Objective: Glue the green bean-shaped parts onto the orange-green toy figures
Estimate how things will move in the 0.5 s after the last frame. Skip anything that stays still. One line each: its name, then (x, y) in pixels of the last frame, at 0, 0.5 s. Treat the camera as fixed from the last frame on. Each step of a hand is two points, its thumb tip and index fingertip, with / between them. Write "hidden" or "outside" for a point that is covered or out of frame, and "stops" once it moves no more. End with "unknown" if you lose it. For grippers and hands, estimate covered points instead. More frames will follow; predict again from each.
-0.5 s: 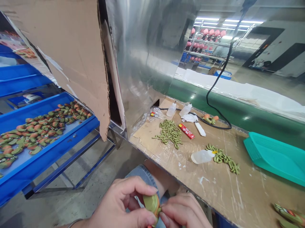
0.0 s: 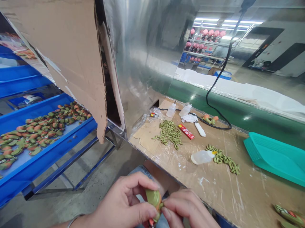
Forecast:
orange-green toy figure: (153, 203) (156, 195)
left hand: (159, 211)/(157, 191) (151, 185)/(157, 176)

